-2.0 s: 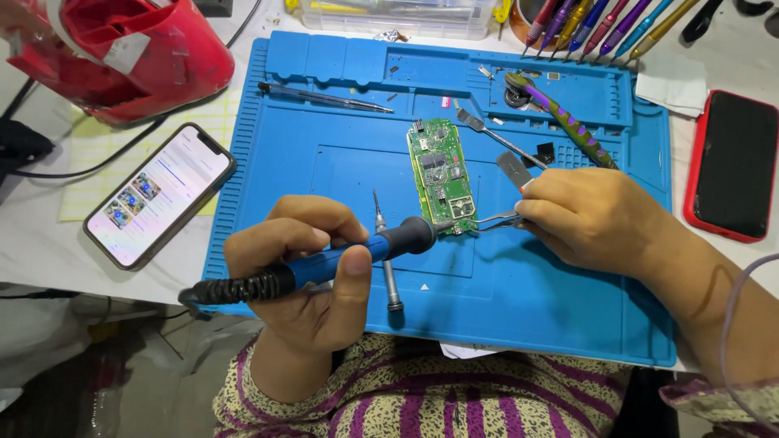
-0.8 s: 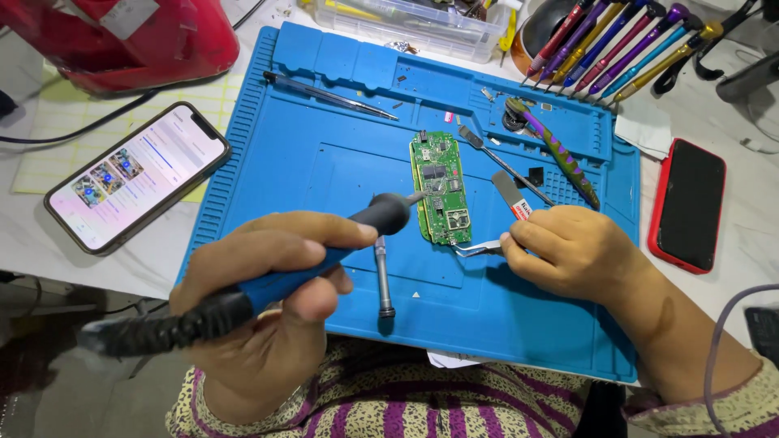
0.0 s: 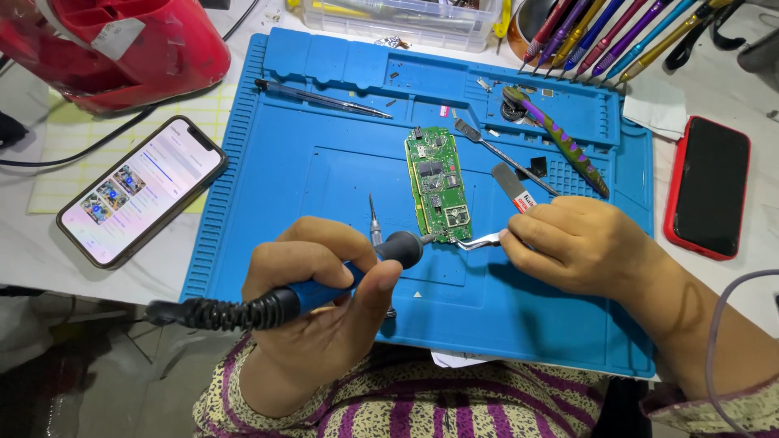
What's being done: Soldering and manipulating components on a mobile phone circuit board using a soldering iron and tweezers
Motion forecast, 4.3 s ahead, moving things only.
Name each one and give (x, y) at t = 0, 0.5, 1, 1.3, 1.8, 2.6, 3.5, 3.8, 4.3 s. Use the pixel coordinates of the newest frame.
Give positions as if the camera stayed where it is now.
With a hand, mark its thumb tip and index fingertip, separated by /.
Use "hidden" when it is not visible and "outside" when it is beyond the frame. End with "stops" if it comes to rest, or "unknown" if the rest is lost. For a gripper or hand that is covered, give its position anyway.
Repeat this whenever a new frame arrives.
blue and black soldering iron: (326, 287) (341, 289) (343, 287) (343, 287) (347, 280) (348, 276) (350, 278) (348, 278) (344, 280)
left hand: (385, 272)/(335, 276) (372, 287)/(351, 278) (376, 289)/(355, 279) (375, 285)/(353, 276) (377, 278)/(360, 270) (382, 273)/(365, 265) (379, 274)/(362, 266) (377, 273)/(360, 266) (373, 275)/(357, 267)
right hand: (509, 232)/(506, 239) (504, 232)/(507, 243) (504, 239)/(511, 242) (504, 239)/(507, 242) (503, 242)/(505, 242) stops

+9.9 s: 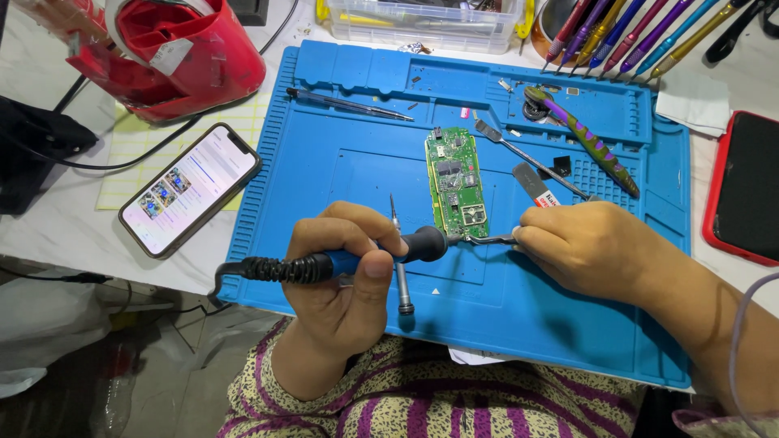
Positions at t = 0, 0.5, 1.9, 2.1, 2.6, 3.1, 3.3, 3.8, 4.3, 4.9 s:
blue and black soldering iron: (349, 260) (351, 261) (354, 271) (355, 271) (354, 271) (355, 269) (355, 269) (343, 271) (360, 276) (365, 263)
left hand: (378, 254)/(365, 249) (382, 256)/(369, 250) (384, 266)/(371, 260) (387, 264)/(374, 259) (384, 264)/(371, 258) (385, 263)/(371, 257) (387, 261)/(374, 256) (373, 262)/(357, 256) (369, 262)/(341, 261) (358, 235)/(355, 283)
right hand: (521, 244)/(526, 241) (521, 245)/(526, 240) (521, 244)/(528, 242) (521, 243)/(527, 241) (521, 245)/(523, 240) (520, 244)/(524, 242) (522, 243)/(526, 241) (522, 241)/(523, 241) (525, 241)/(541, 246) (529, 237)/(540, 245)

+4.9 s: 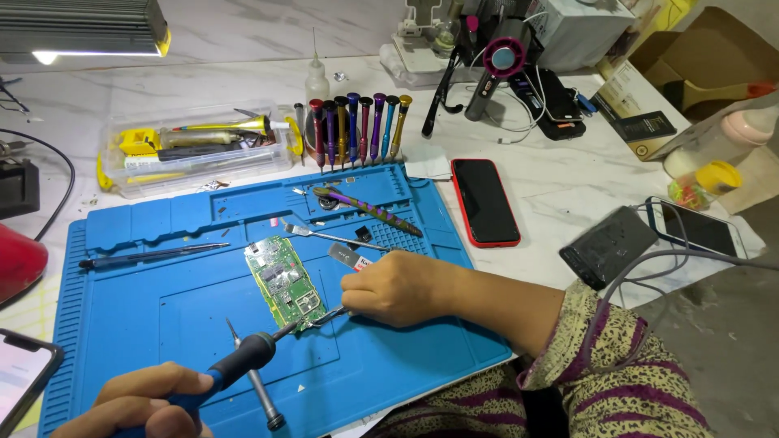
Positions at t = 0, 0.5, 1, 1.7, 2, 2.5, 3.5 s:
blue and black soldering iron: (183, 400) (175, 408) (167, 416) (148, 430) (152, 423) (153, 425) (153, 432)
left hand: (162, 379)/(181, 426) (157, 395)/(165, 420) (160, 410)/(141, 422) (146, 436)/(142, 425) (158, 421)/(154, 416) (174, 412)/(174, 401) (169, 427)/(180, 407)
right hand: (350, 301)/(361, 303) (347, 307)/(358, 308) (349, 309)/(348, 307) (350, 324)/(371, 304) (353, 306)/(367, 295) (346, 301)/(357, 298) (346, 297)/(346, 301)

